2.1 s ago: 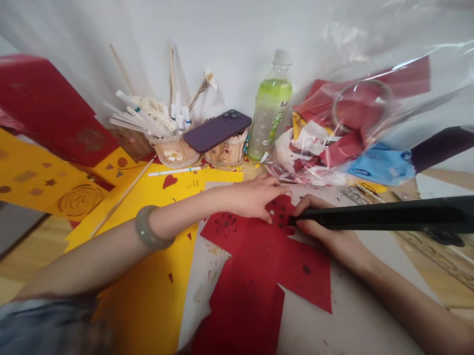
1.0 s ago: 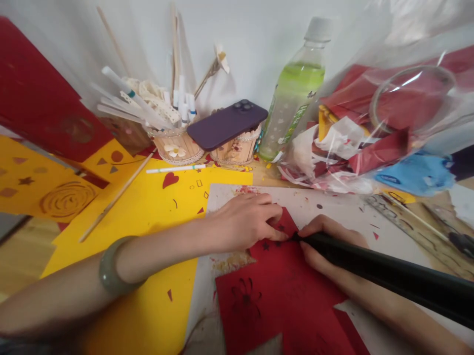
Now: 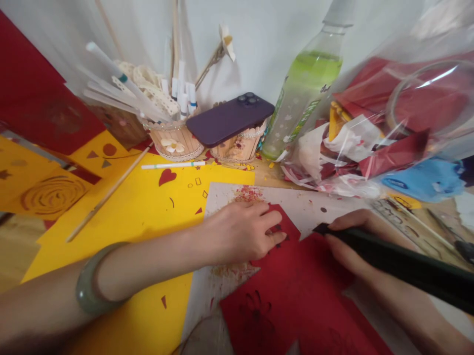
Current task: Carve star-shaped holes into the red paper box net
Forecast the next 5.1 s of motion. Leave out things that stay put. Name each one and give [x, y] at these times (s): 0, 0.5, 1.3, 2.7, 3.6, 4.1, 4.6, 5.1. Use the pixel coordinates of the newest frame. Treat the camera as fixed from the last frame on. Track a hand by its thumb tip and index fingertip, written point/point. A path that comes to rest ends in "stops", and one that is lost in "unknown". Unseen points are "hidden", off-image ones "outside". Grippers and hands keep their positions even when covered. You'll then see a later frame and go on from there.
red paper box net: [302, 294] [310, 289] stops
dark green utility knife: [396, 262] [393, 266] [372, 278] [366, 271] [372, 270] [369, 266] [369, 259] [369, 266]
left hand: [282, 237]/[275, 234] [274, 236]/[269, 232] [276, 235]/[268, 232] [272, 238]/[273, 233] [274, 234]/[266, 230] [272, 235]/[264, 231] [274, 223]/[257, 228] [272, 226]/[258, 229]
right hand: [327, 233]/[334, 235] [299, 232]/[301, 233] [298, 237]/[297, 239] [298, 236]/[298, 238] [298, 237]/[295, 239] [299, 236]/[299, 240] stops

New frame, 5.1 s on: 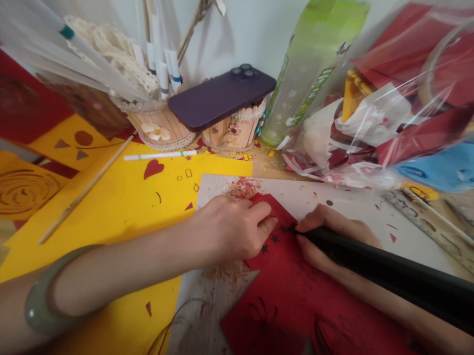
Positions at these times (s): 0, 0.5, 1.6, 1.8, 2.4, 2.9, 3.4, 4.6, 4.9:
dark green utility knife: [385, 270] [382, 267] outside [398, 311] [387, 334] hidden hidden hidden hidden
left hand: [271, 222]/[255, 225] [270, 223]/[256, 226] [273, 219]/[272, 217] [274, 208]/[275, 203] unknown
right hand: [299, 233]/[302, 237] [299, 230]/[300, 234] [314, 219]/[314, 218] [322, 219]/[313, 218] outside/[452, 145] unknown

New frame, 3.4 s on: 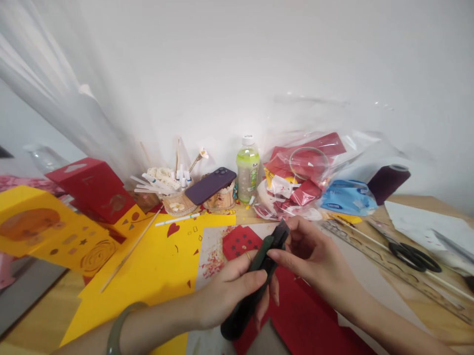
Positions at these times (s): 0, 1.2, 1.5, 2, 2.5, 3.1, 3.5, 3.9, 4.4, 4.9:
dark green utility knife: [254, 281] [254, 285] [261, 282] [263, 282] [259, 284] [261, 281] [232, 266] [218, 261] [222, 241] [226, 227]
left hand: [268, 270]/[271, 281] [269, 267]/[266, 284] [274, 273]/[271, 289] [276, 280]/[275, 288] [277, 272]/[270, 294] [277, 269]/[272, 288] [241, 228]/[250, 243] [215, 233]/[244, 246] [212, 226]/[245, 243] [223, 211]/[248, 228]
right hand: [267, 248]/[283, 244] [269, 255]/[276, 247] [291, 228]/[293, 263] [287, 231]/[289, 266] [283, 237]/[296, 264] [284, 231]/[289, 260] [267, 226]/[266, 233] [227, 191]/[229, 189] [186, 180]/[185, 170] [172, 178]/[172, 171]

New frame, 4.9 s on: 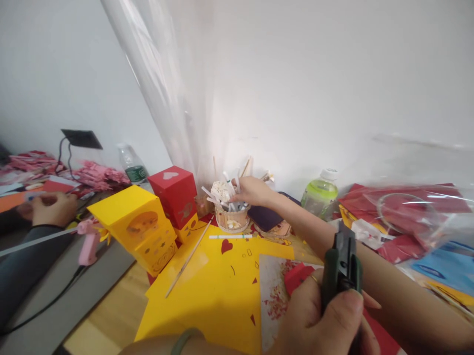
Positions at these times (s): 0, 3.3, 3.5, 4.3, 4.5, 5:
dark green utility knife: [342, 291] hidden [368, 314] [356, 308] [354, 305] [298, 269]
black-handled pliers: hidden hidden [243, 199] [249, 184] [255, 184] [266, 197]
bunch of wooden sticks with a white flower: [264, 179] [264, 179] [259, 180] [244, 174] [248, 177] [250, 178]
right hand: [233, 197]/[231, 189] [245, 203]/[246, 197] [243, 202]/[245, 196] [254, 172]/[256, 165] [261, 165]/[265, 158] [268, 176]/[268, 171]

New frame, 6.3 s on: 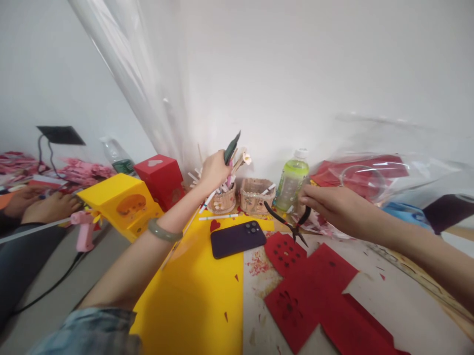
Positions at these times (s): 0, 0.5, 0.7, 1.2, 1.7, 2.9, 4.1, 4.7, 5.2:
dark green utility knife: [229, 155] [244, 154] [261, 201] outside hidden hidden outside outside hidden
black-handled pliers: [293, 226] [294, 229] [299, 241] hidden hidden hidden outside outside outside
left hand: [234, 162]/[232, 160] [255, 168]/[253, 163] [285, 201]/[282, 199] outside unknown
right hand: [300, 199]/[316, 209] [318, 199]/[331, 212] [338, 212]/[348, 235] outside unknown

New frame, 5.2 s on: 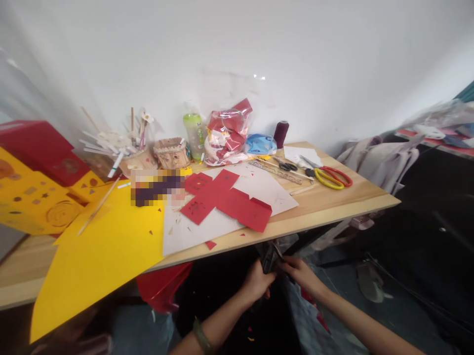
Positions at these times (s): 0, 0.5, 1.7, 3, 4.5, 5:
dark green utility knife: hidden hidden [295, 264] [286, 270] [234, 217] [240, 217]
black-handled pliers: [284, 260] [304, 278] [330, 265] [308, 263] [284, 228] [273, 228]
right hand: [273, 263]/[272, 259] [289, 274]/[286, 271] [324, 277]/[312, 269] [292, 262]/[294, 265] [282, 245]/[270, 228] [267, 241]/[257, 229]

